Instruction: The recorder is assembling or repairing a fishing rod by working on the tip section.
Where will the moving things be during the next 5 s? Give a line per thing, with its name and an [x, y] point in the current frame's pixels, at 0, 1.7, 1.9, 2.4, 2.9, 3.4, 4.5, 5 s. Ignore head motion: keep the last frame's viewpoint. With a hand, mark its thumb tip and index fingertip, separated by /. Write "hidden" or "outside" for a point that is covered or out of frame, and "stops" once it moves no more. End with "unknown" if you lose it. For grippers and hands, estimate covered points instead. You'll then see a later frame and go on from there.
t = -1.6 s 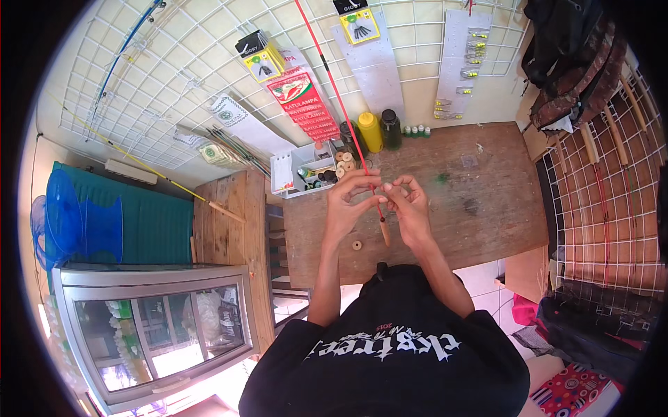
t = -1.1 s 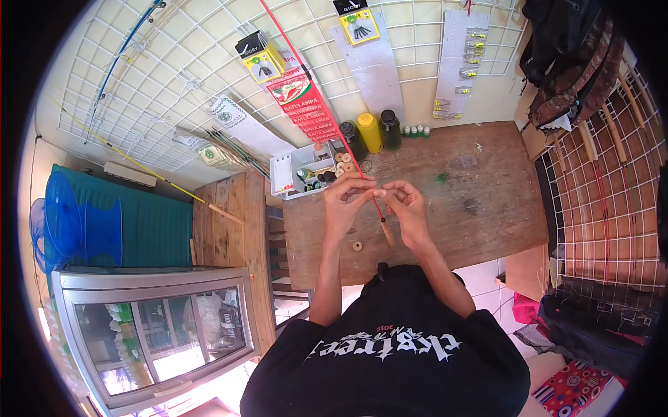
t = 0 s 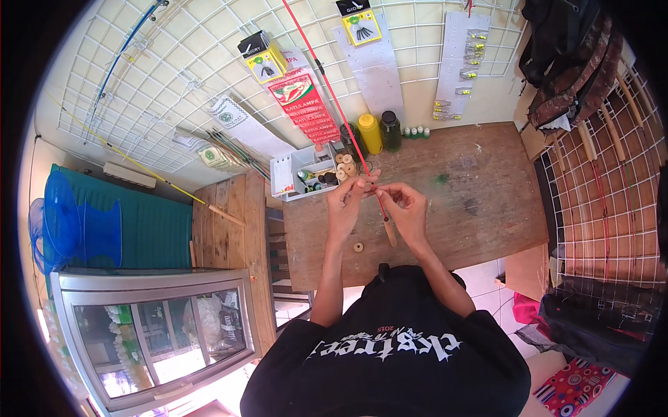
red fishing rod with wooden handle: [333, 96] [350, 94] [351, 93] [354, 91] [350, 88] [362, 85] [371, 81] [375, 82]
left hand: [360, 179]/[373, 178] [350, 183]/[376, 176] [350, 184]/[375, 175] [368, 186]/[369, 171] [381, 192]/[376, 175] [384, 191]/[380, 177] [386, 192]/[386, 179] [388, 192]/[387, 179]
right hand: [381, 192]/[380, 191] [385, 187]/[386, 185] [384, 185]/[383, 181] [384, 181]/[382, 176] [384, 178]/[384, 176] [372, 97]/[372, 94] [371, 81]/[375, 82] [373, 83]/[377, 84]

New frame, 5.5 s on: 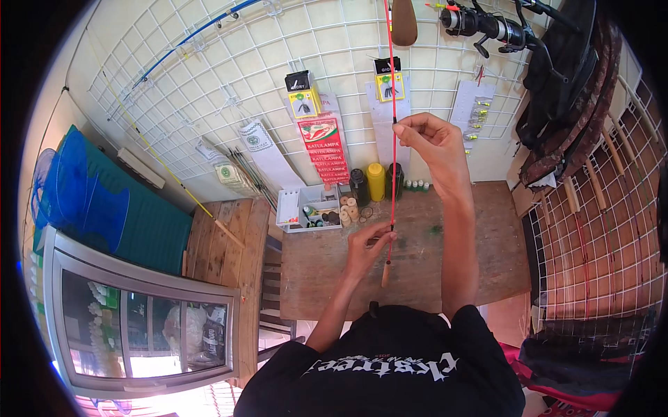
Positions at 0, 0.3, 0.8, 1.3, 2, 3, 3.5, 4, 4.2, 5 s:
red fishing rod with wooden handle: [395, 130] [397, 126] [399, 123] [398, 123] [396, 123] [408, 121] [407, 123] [435, 96] [452, 82] [429, 141]
small wooden line spool: [352, 284] [352, 284] [352, 284] [352, 284] [352, 284] [352, 284] [352, 284] [325, 288] [320, 288] hidden
left hand: [390, 234]/[391, 223] [390, 233]/[391, 221] [391, 233]/[392, 220] [391, 235]/[393, 221] [390, 235]/[392, 222] [391, 235]/[393, 224] [357, 283]/[351, 273] [331, 288]/[329, 283] [324, 286]/[322, 280] [325, 268]/[329, 254]
right hand: [398, 130]/[398, 127] [400, 126]/[399, 121] [402, 124]/[402, 118] [401, 127]/[400, 117] [405, 135]/[398, 123] [410, 78]/[405, 72] [407, 59]/[403, 57] outside outside [446, 30]/[440, 20]

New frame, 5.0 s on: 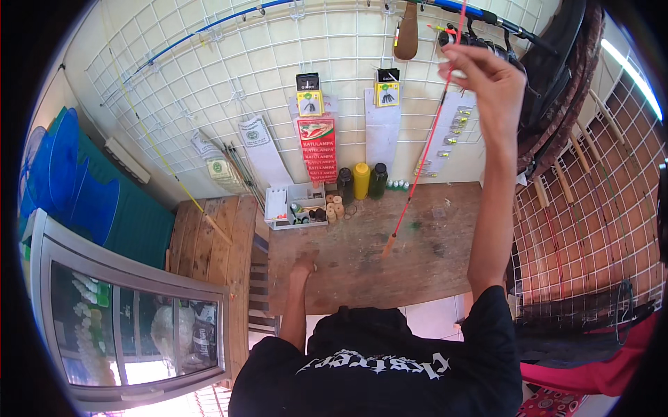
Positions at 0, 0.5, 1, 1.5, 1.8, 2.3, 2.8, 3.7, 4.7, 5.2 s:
red fishing rod with wooden handle: [430, 141] [391, 143] [375, 121] [379, 108] [387, 111] [393, 114] [401, 119] [406, 121] [477, 159] [458, 178]
left hand: [309, 264]/[312, 251] [377, 130]/[376, 102] [381, 25]/[384, 17] [389, 30]/[392, 21] [400, 31]/[403, 23] [410, 33]/[413, 24] [422, 39]/[421, 27] [428, 48]/[428, 34] [392, 246]/[399, 229] [374, 243]/[377, 225]
right hand: [453, 54]/[448, 45] [400, 102]/[393, 92] [387, 93]/[382, 81] [403, 7]/[406, 2] [404, 1]/outside outside outside outside [553, 31]/[551, 25] unknown

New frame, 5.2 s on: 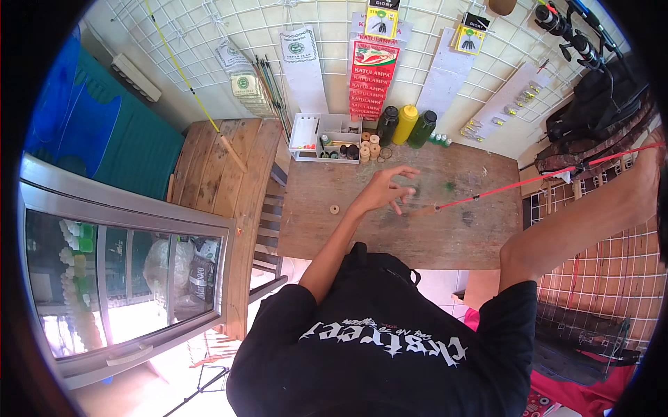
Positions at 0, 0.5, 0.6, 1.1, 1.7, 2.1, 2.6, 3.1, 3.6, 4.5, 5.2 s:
red fishing rod with wooden handle: [526, 155] [502, 164] [484, 163] [429, 179] [417, 195] [412, 194] [466, 193] [489, 181] [487, 178] [484, 177] [495, 181]
left hand: [416, 197]/[420, 177] [376, 174]/[379, 163] [351, 173]/[354, 161] [287, 200]/[285, 189] [270, 202]/[269, 190] [354, 180]/[355, 159] [498, 194]/[499, 187] [495, 181]/[494, 174] [508, 193]/[506, 180] [500, 185]/[496, 182] [509, 184]/[505, 181]

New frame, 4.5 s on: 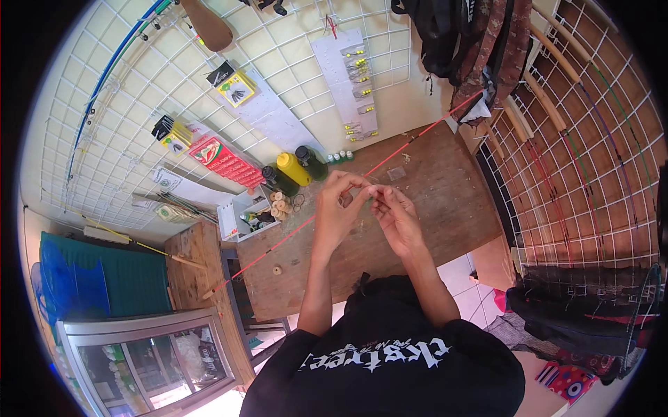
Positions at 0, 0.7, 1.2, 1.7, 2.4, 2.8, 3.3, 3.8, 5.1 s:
red fishing rod with wooden handle: [344, 195] [350, 196] [354, 187] [353, 187] [353, 190] [353, 193] [356, 195] [362, 197] [375, 192]
right hand: [390, 190]/[382, 186] [404, 179]/[403, 173] [417, 158]/[411, 156] [417, 155]/[412, 153] [422, 154]/[416, 151] [423, 152]/[415, 141] [424, 154]/[421, 146] [433, 153]/[431, 152] [505, 122]/[505, 116]

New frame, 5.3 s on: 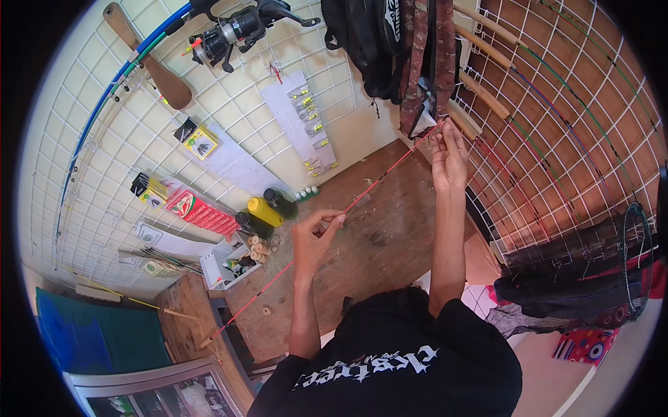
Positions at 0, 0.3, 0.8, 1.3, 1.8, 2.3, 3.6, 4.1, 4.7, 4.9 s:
red fishing rod with wooden handle: [339, 218] [339, 218] [340, 221] [344, 224] [341, 217] [342, 212] [326, 284] [326, 294] stops
right hand: [448, 126]/[446, 120] [449, 126]/[447, 120] [451, 121]/[448, 112] [459, 124]/[458, 118] [476, 123]/[475, 121] [504, 143]/[506, 136] [389, 240]/[391, 237] [390, 247]/[391, 245] [392, 233]/[395, 229] [397, 234]/[401, 230]

